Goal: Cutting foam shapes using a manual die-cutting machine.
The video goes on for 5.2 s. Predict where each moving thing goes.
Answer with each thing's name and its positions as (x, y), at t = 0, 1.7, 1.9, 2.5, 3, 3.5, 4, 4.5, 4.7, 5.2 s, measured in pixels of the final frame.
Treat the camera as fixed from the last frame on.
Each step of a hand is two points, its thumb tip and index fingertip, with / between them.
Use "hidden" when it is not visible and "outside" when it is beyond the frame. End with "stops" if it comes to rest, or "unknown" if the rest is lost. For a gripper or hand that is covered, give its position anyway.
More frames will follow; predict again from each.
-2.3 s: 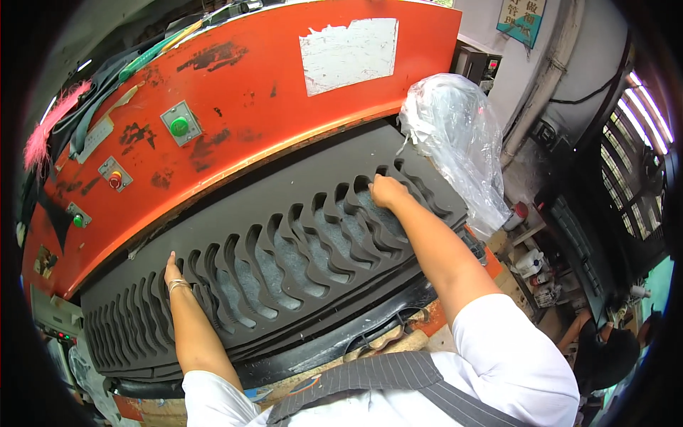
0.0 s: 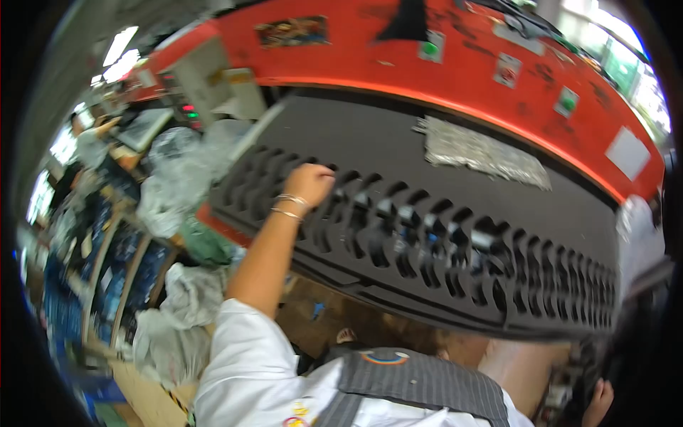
large stack of gray foam sheets: (427, 213) (376, 190) (376, 190) (376, 190) (376, 190) (376, 190) (330, 159) (359, 144) stops
curved metal cutting die: hidden (451, 165) (451, 165) (305, 140) (259, 121) (259, 115) (264, 100) hidden hidden hidden
left hand: (335, 184)/(333, 178) (334, 160)/(341, 156) (316, 170)/(323, 166) (256, 143)/(255, 136) (249, 146)/(251, 132) (254, 139)/(256, 127) (258, 105)/(258, 97) (406, 60)/(407, 68) (410, 70)/(406, 77) (312, 183)/(310, 185)

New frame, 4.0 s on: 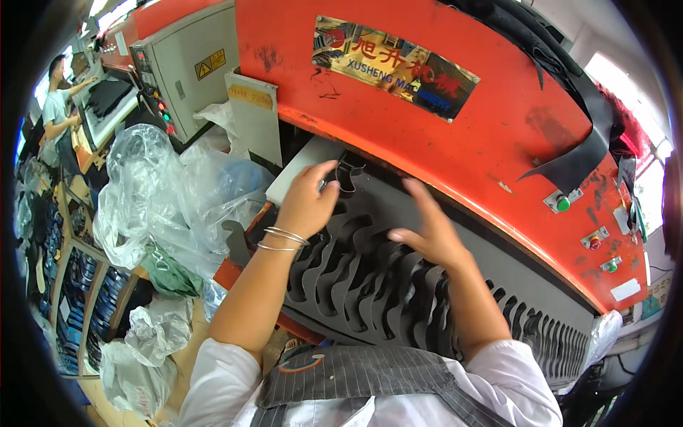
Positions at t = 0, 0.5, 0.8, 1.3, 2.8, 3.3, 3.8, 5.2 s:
large stack of gray foam sheets: (416, 278) (480, 296) (480, 296) (480, 296) (480, 296) (420, 277) (433, 277) (503, 291)
left hand: (337, 185)/(334, 162) (576, 246)/(567, 246) (564, 242)/(553, 242) (432, 349)/(423, 345) (327, 337)/(333, 341) (277, 237)/(289, 254) (308, 185)/(317, 184) (440, 98)/(437, 119)
right hand: (392, 238)/(410, 181) (628, 264)/(629, 268) (622, 260)/(626, 263) (622, 272)/(628, 274) (343, 205)/(343, 200) (330, 229)/(327, 227) (353, 198)/(344, 202) (344, 186)/(345, 187)

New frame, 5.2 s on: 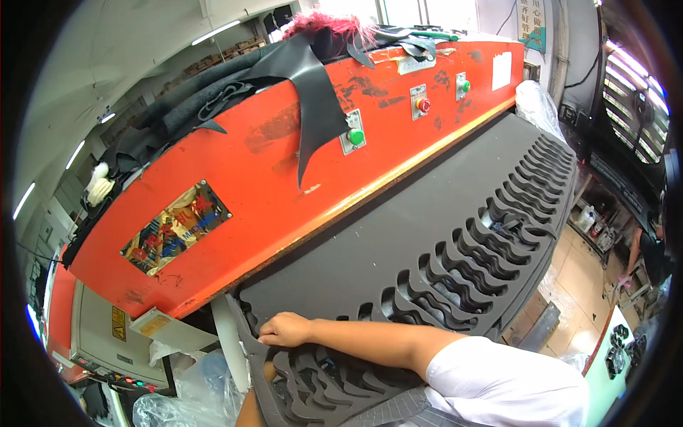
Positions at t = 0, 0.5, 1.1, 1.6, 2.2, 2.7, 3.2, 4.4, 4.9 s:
large stack of gray foam sheets: (427, 262) (421, 271) (432, 270) (434, 261) (424, 271) (441, 275) (414, 289) stops
green and yellow hammer: (429, 35) (429, 35) (440, 31) (499, 62) (250, 339) (294, 333) (431, 108) hidden hidden
left hand: (225, 245)/(246, 245) (226, 259)/(252, 259) (298, 373)/(277, 358) (424, 325)/(391, 329) (432, 387)/(412, 366) (420, 393)/(403, 372) (234, 354)/(229, 354) outside outside/(353, 421)
right hand: (264, 342)/(268, 338) (438, 67)/(438, 59) (447, 20)/(452, 26) (503, 106)/(485, 84) (322, 375)/(317, 361) (355, 361)/(352, 345) (457, 211)/(442, 169) outside outside

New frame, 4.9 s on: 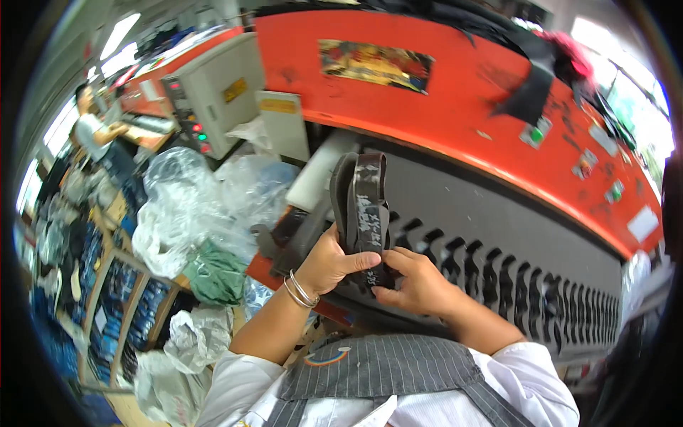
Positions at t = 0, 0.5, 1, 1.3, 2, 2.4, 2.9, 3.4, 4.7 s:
large stack of gray foam sheets: (459, 256) (459, 256) (459, 256) (459, 256) (471, 235) (487, 233) stops
curved metal cutting die: (370, 219) (510, 239) (383, 163) (366, 158) (376, 153) hidden hidden hidden hidden
stack of curved gray foam cutouts: (344, 197) (417, 150) (406, 253) (429, 211) stops
orange sliding press table with wooden edge: (381, 298) (381, 298) (381, 298) (381, 298) (381, 298) (381, 298) (381, 298) (381, 298) (420, 288)
left hand: (383, 255)/(378, 220) (387, 178)/(396, 146) (390, 269)/(406, 233) (334, 183)/(338, 171) (354, 173)/(360, 156) (496, 169)/(496, 165) (533, 193)/(520, 199) (443, 267)/(433, 263) (433, 270)/(421, 269)
right hand: (379, 285)/(378, 250) (507, 286)/(505, 267) (375, 190)/(384, 174) (357, 180)/(372, 157) (374, 173)/(380, 148) (604, 179)/(610, 173) (627, 199)/(635, 206) (624, 200)/(630, 202) (452, 290)/(455, 276)

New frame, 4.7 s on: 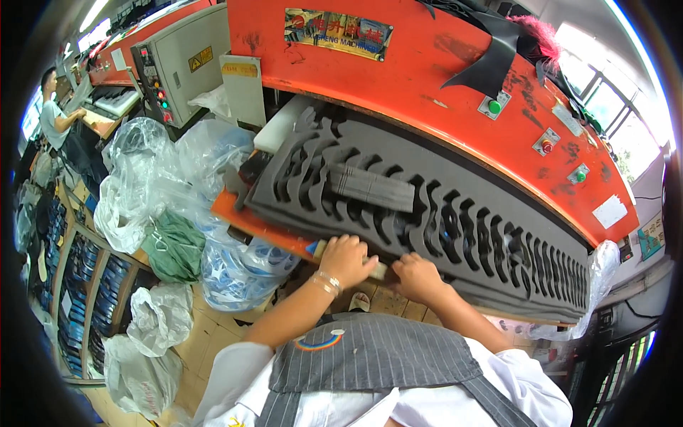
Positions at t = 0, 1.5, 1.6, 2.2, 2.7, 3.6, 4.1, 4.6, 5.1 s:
large stack of gray foam sheets: (438, 213) (423, 215) stops
curved metal cutting die: hidden hidden hidden hidden (359, 47) (455, 151) (481, 167) (477, 202) (493, 156)
small bunch of curved gray foam cutouts: hidden hidden hidden hidden (337, 111) (350, 101) (354, 63) (460, 170) (402, 175)
orange sliding press table with wooden edge: (374, 269) hidden hidden hidden hidden hidden hidden (327, 302) (327, 302)
left hand: (374, 261)/(360, 259) (315, 160)/(318, 156) (315, 160)/(318, 157) (315, 147)/(318, 143) (319, 141)/(318, 135) (328, 110)/(331, 110) (353, 69)/(343, 73) (465, 205)/(452, 183) (386, 176)/(395, 148)
right hand: (395, 282)/(399, 267) (328, 165)/(329, 167) (328, 166)/(329, 167) (327, 150)/(329, 152) (383, 64)/(380, 71) (436, 177)/(455, 172) (464, 180)/(466, 175) (448, 232)/(443, 215) (486, 195)/(481, 180)

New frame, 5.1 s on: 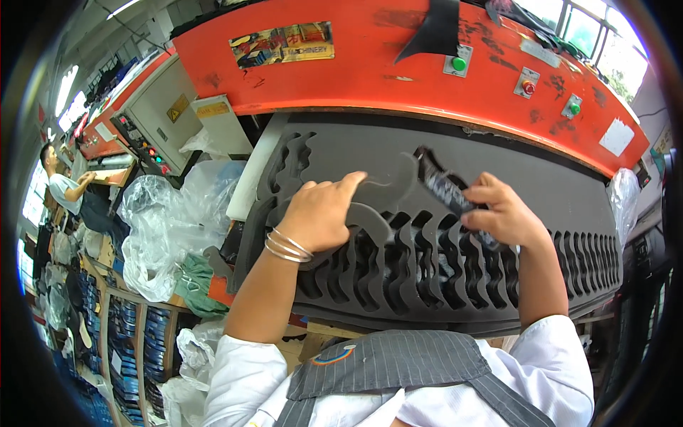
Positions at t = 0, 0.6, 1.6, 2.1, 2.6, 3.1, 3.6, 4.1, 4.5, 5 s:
curved metal cutting die: (454, 195) (308, 148) (304, 154) (305, 164) (320, 167) hidden hidden hidden hidden hidden
stack of curved gray foam cutouts: (315, 254) (359, 271) (327, 252) (372, 272) (372, 254) (372, 254) (351, 240) (327, 225) (399, 236) (467, 232)
small bunch of curved gray foam cutouts: (371, 213) (270, 223) (270, 223) (270, 223) (270, 223) (270, 223) (270, 223) (272, 206) (239, 220) (391, 175)
left hand: (351, 223)/(353, 191) (341, 301)/(361, 271) (314, 256)/(330, 222) (358, 283)/(362, 251) (418, 216)/(417, 172) (483, 142)/(467, 142) (307, 218)/(293, 202) (287, 221)/(265, 213) (271, 235)/(256, 222) (391, 215)/(381, 170)
right hand: (469, 220)/(463, 199) (308, 156)/(332, 155) (328, 198)/(337, 161) (326, 202)/(325, 164) (556, 144)/(567, 130) (614, 157)/(624, 160) (354, 299)/(328, 236) (362, 243)/(345, 198) (425, 250)/(423, 215) (471, 252)/(475, 213)

